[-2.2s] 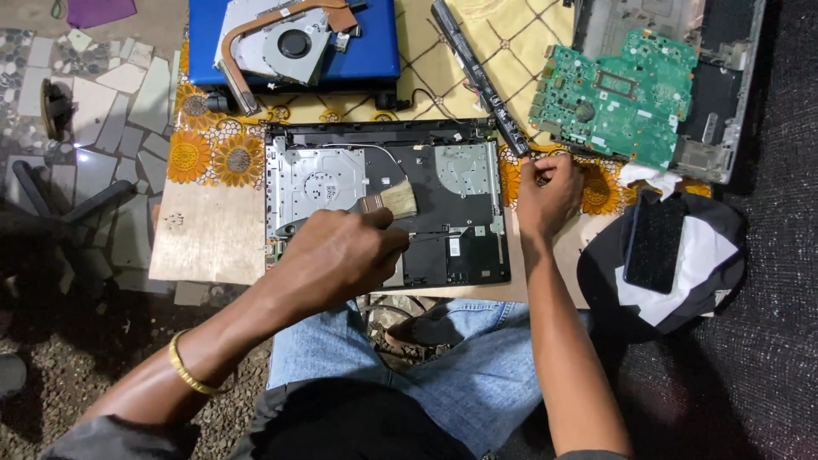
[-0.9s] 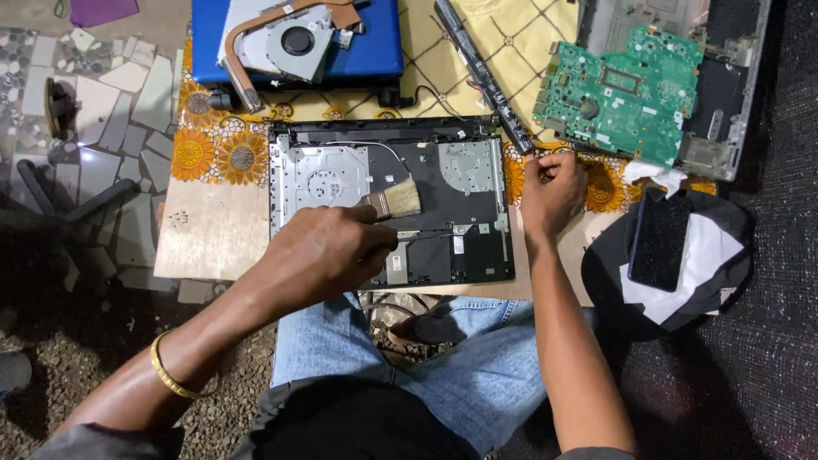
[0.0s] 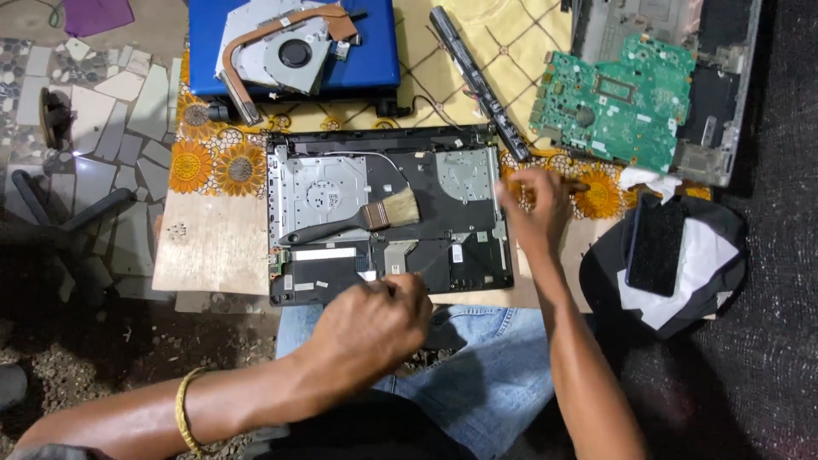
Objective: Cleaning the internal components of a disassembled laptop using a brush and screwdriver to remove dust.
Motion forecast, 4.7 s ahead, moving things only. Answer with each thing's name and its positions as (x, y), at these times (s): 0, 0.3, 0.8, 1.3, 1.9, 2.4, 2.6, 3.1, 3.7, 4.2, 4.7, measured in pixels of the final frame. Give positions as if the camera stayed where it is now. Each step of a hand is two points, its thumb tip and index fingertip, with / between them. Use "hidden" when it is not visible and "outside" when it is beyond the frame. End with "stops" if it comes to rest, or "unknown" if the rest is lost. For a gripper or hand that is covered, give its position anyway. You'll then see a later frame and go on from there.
blue-handled screwdriver: (409, 284) (428, 281) (365, 267) (331, 281) (329, 296) (219, 235) (231, 235) (240, 230) stops
black-handled paintbrush: (362, 218) (362, 218) (362, 218) (362, 218) (362, 218) (362, 218) (362, 218) (362, 218) (384, 236) (436, 296) (433, 259)
left hand: (385, 289)/(402, 279) (428, 306)/(417, 294) (367, 280)/(372, 273) (310, 303)/(320, 282) (319, 314)/(326, 289) (226, 267)/(204, 248) (236, 257)/(215, 236) (277, 237)/(265, 216) (347, 265)/(347, 247) (444, 304)/(446, 301) (433, 273)/(428, 280)
right hand: (497, 183)/(511, 184) (462, 233)/(501, 182) (462, 228)/(500, 177) (459, 232)/(506, 175) (482, 235)/(468, 253) (541, 194)/(541, 208) (531, 167)/(533, 179) (529, 166)/(528, 180) stops

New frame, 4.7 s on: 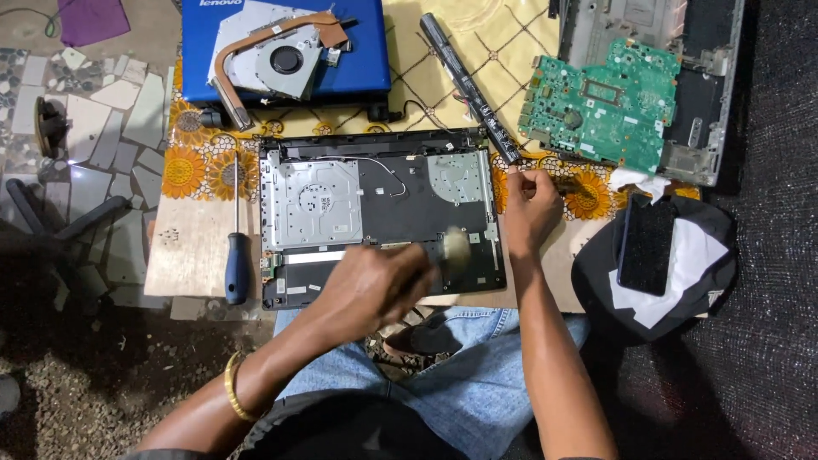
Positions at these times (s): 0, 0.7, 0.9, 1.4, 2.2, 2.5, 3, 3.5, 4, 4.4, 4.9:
black-handled paintbrush: (424, 263) (424, 276) (437, 282) (433, 295) (437, 303) (434, 306) (352, 295) (249, 251) (215, 195) (242, 218) (245, 204)
left hand: (424, 277)/(419, 283) (429, 279)/(425, 285) (458, 288)/(451, 296) (452, 313)/(444, 319) (449, 314)/(444, 317) (437, 323)/(433, 331) (346, 305)/(352, 285) (260, 250)/(264, 257) (215, 183)/(218, 186) (252, 208)/(249, 211) (257, 213)/(260, 188)

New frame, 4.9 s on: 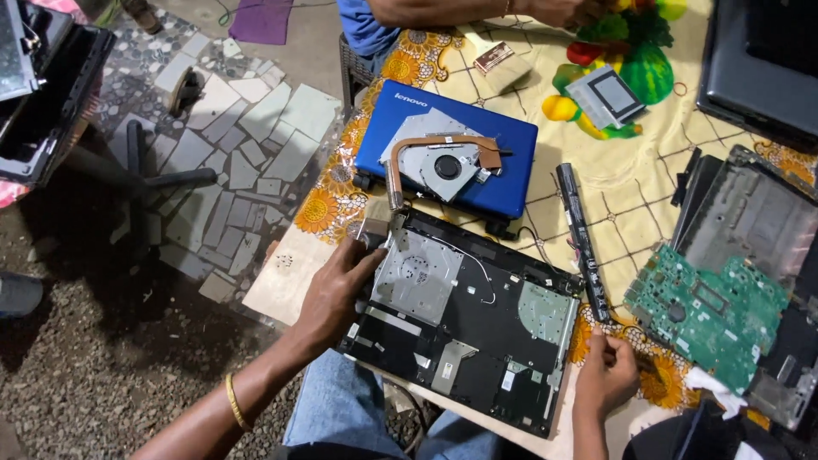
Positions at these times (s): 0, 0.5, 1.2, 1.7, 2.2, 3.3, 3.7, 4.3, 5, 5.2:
blue-handled screwdriver: (349, 286) (349, 286) (349, 286) (349, 286) (300, 254) (345, 275) stops
black-handled paintbrush: (363, 250) (372, 261) (332, 314) (278, 358) (273, 252) (302, 332) (324, 356) (392, 391) (429, 362) (437, 417)
left hand: (381, 270)/(390, 249) (386, 282)/(384, 264) (350, 316)/(346, 315) (290, 333)/(309, 348) (296, 289)/(290, 260) (315, 329)/(317, 317) (348, 353)/(336, 368) (405, 385)/(383, 409) (436, 381)/(432, 369) (440, 402)/(431, 422)

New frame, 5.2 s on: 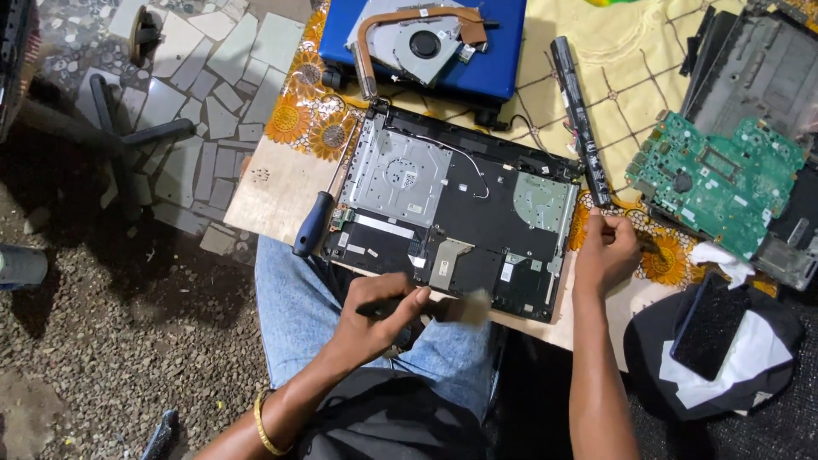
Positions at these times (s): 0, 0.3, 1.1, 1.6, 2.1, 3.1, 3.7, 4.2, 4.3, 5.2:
black-handled paintbrush: (424, 308) (454, 320) (396, 273) (305, 314) (307, 348) (417, 257) (456, 296) (434, 267) (434, 259) (407, 306)
silver laptop cooling fan: (424, 46) (424, 46) (424, 46) (424, 46) (421, 68) (464, 228) (474, 222) (469, 223) (470, 221) (467, 236)
left hand: (425, 292)/(420, 313) (453, 341)/(456, 334) (343, 255)/(372, 259) (267, 288)/(295, 306) (276, 319)/(302, 339) (415, 307)/(421, 269) (451, 335)/(461, 311) (426, 304)/(431, 284) (436, 299)/(438, 276) (385, 327)/(406, 315)
right hand: (600, 212)/(594, 226) (598, 214)/(595, 229) (594, 217)/(589, 232) (415, 98)/(437, 32) (408, 110)/(417, 58) (516, 233)/(478, 188) (512, 230)/(486, 192) (494, 227)/(469, 211) (493, 225)/(469, 207) (499, 224)/(450, 223)

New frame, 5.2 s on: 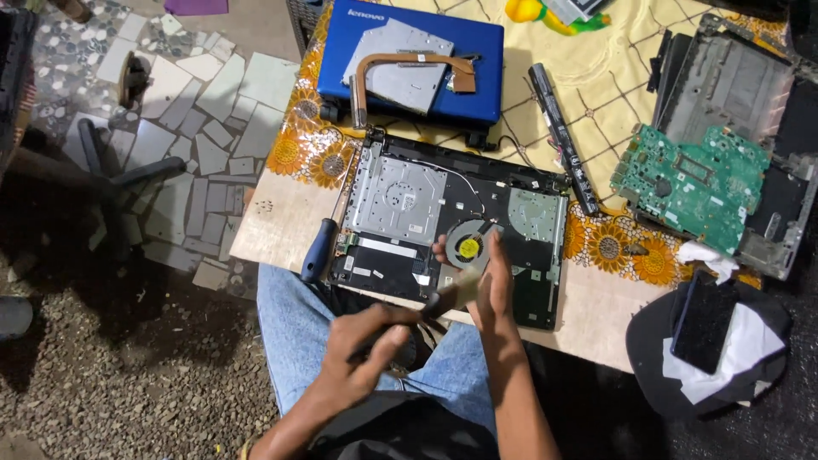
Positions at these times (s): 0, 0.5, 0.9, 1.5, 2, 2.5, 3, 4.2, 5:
black-handled paintbrush: (422, 313) (421, 285) (417, 321) (401, 303) (395, 290) (381, 287) (373, 297) (442, 300) (454, 334)
silver laptop cooling fan: (469, 245) (483, 265) (484, 268) (468, 294) (470, 300) (511, 268) (512, 252) (484, 262) (483, 263)
left hand: (403, 334)/(420, 322) (392, 318)/(408, 293) (383, 342)/(405, 330) (365, 306)/(383, 306) (352, 300)/(375, 297) (352, 300)/(369, 292) (337, 304)/(357, 301) (435, 338)/(442, 314) (440, 357)/(446, 351)
right hand: (499, 232)/(452, 234) (501, 238)/(473, 232) (500, 244)/(464, 240) (475, 261)/(452, 271) (476, 262)/(457, 275) (552, 235)/(505, 237) (567, 243)/(476, 212) (534, 247)/(474, 216) (539, 244)/(478, 214)

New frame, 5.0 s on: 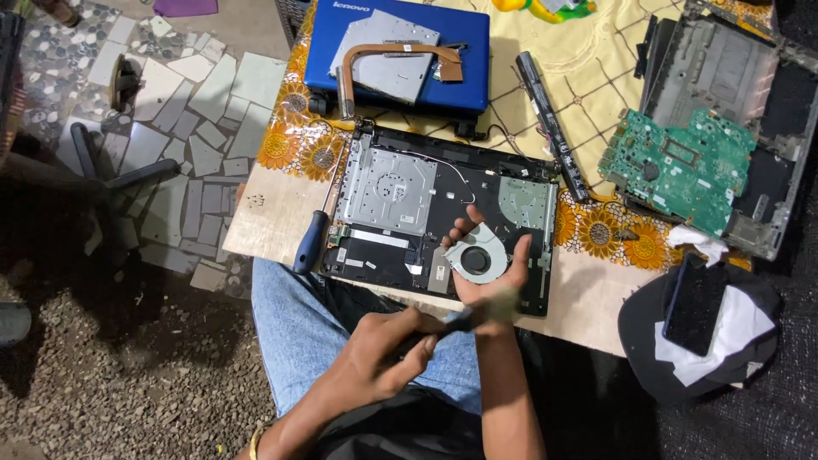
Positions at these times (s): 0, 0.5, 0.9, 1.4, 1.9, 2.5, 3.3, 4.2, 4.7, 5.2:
black-handled paintbrush: (447, 325) (443, 330) (456, 306) (456, 297) (432, 348) (396, 327) (402, 318) (406, 321) (390, 319) (399, 323)
left hand: (434, 347)/(440, 341) (430, 353)/(437, 347) (428, 330)/(434, 319) (435, 332)/(444, 312) (407, 329)/(423, 351) (456, 318)/(447, 320) (463, 307)/(473, 264) (480, 314)/(476, 308) (474, 302)/(460, 248) (469, 319)/(465, 313)

